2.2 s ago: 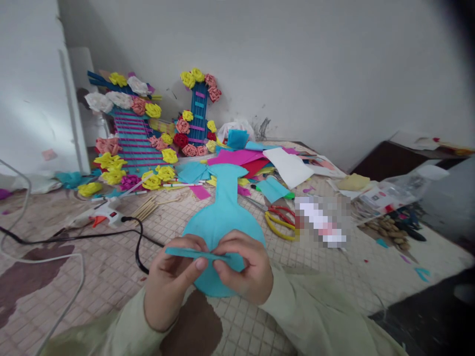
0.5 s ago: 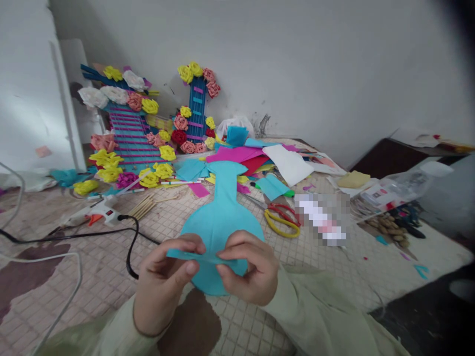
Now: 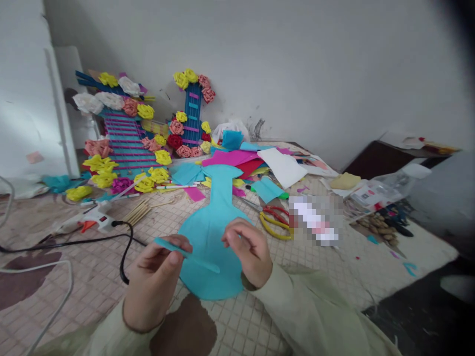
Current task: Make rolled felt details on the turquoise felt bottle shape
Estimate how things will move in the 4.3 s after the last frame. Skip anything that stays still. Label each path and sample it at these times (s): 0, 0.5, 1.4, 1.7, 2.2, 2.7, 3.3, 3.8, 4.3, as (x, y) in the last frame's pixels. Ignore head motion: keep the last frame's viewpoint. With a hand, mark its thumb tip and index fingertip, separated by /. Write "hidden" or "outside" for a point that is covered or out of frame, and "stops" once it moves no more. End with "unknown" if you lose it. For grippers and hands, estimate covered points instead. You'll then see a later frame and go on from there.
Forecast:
rolled turquoise felt strip: (187, 255) (196, 253) (192, 254) (193, 254) (202, 255) (203, 256) (202, 257) (201, 256) (186, 238)
turquoise felt bottle shape: (217, 230) (217, 230) (217, 230) (217, 230) (217, 230) (209, 226) stops
left hand: (179, 254)/(178, 248) (191, 246)/(191, 247) (191, 245)/(193, 247) (193, 248)/(193, 250) (197, 247)/(195, 247) (198, 247)/(195, 249) (197, 249)/(195, 251) (199, 248)/(195, 249) (181, 232)/(179, 231)
right hand: (229, 236)/(221, 245) (245, 202)/(238, 199) (226, 177)/(228, 177) (238, 179)/(239, 176) (235, 176)/(236, 172) (218, 175)/(219, 173) (231, 181)/(233, 178) (223, 180)/(226, 177) (263, 163)/(264, 166)

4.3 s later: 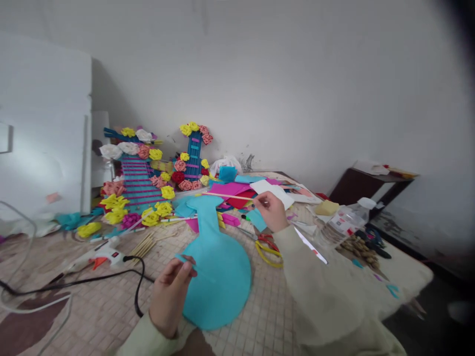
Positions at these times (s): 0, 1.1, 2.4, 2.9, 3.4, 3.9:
rolled turquoise felt strip: (195, 268) (201, 269) (196, 283) (201, 291) (203, 293) (204, 295)
wooden stick: (232, 197) (203, 235) (237, 250) (217, 269) (220, 265) (222, 261)
left hand: (192, 263)/(188, 263) (197, 268)/(195, 268) (192, 270)/(192, 263) (200, 275)/(201, 264) (204, 276)/(202, 267) (204, 277)/(204, 269)
right hand: (255, 199)/(256, 201) (219, 267)/(212, 267) (248, 260)/(238, 266) (221, 273)/(220, 274) (225, 267)/(223, 269) (227, 264)/(226, 266)

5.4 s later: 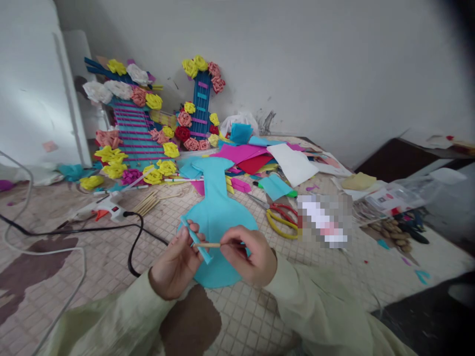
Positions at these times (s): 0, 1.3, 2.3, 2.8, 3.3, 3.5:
rolled turquoise felt strip: (196, 240) (213, 243) (214, 245) (215, 232) (231, 240) (231, 235)
wooden stick: (220, 245) (235, 220) (266, 192) (274, 195) stops
left hand: (191, 232)/(190, 225) (216, 244)/(220, 232) (205, 231)/(201, 234) (216, 240)/(215, 246) (224, 248)/(223, 265) (227, 254)/(225, 261)
right hand: (222, 251)/(221, 251) (231, 228)/(233, 229) (255, 188)/(262, 174) (228, 219)/(224, 213) (229, 217)/(225, 229) (229, 217)/(228, 229)

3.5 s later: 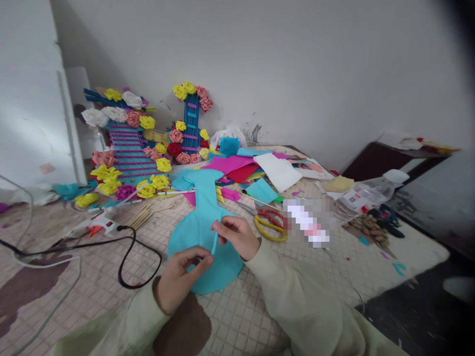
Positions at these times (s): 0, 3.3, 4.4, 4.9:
rolled turquoise felt strip: (216, 240) (213, 229) (225, 216) (224, 220)
right hand: (213, 224)/(214, 235) (212, 216)/(209, 215) (223, 206)/(221, 207) (222, 210)/(219, 209)

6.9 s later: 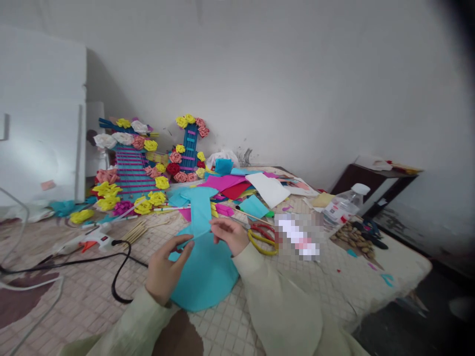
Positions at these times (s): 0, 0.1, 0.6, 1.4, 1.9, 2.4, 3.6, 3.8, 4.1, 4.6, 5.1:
rolled turquoise felt strip: (196, 237) (195, 239) (199, 233) (199, 236) (199, 237) (199, 239) (200, 234) (200, 232) (200, 232) (186, 209) (162, 216)
left hand: (193, 244)/(191, 239) (193, 243)/(192, 238) (188, 238)/(188, 233) (192, 240)/(191, 235) (189, 243)/(190, 240) (188, 243)/(190, 241) (191, 239)/(192, 237) (190, 238)/(191, 235) (184, 235)/(187, 235) (206, 263)/(214, 254) (202, 265)/(211, 262)
right hand: (212, 227)/(209, 225) (210, 231)/(208, 228) (210, 230)/(209, 228) (212, 232)/(211, 230) (214, 235)/(211, 233) (214, 237)/(211, 235) (212, 233)/(209, 232) (212, 232)/(208, 230) (213, 232)/(211, 230) (199, 208)/(197, 206) (170, 211)/(173, 207)

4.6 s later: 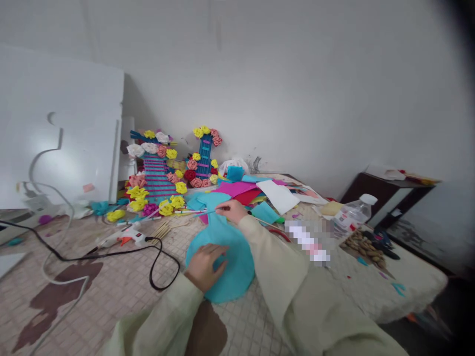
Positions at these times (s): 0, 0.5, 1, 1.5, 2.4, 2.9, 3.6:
rolled turquoise felt strip: (206, 213) (183, 218) stops
wooden stick: (264, 222) (264, 222) (264, 222) (264, 222) (264, 222) (245, 213) (242, 231)
small turquoise felt rectangle: (265, 213) (265, 213) (265, 213) (265, 213) (264, 212) (237, 212) (218, 244)
left hand: (226, 261)/(233, 253) (225, 261)/(232, 260) (208, 245)/(213, 241) (207, 252)/(203, 236) (203, 248)/(201, 236) (212, 239)/(211, 226) (213, 238)/(207, 252)
right hand: (216, 212)/(214, 210) (189, 214)/(191, 211) (192, 210)/(194, 209) (252, 235)/(251, 235) (272, 205)/(273, 202) (245, 215)/(241, 214) (240, 230)/(238, 228)

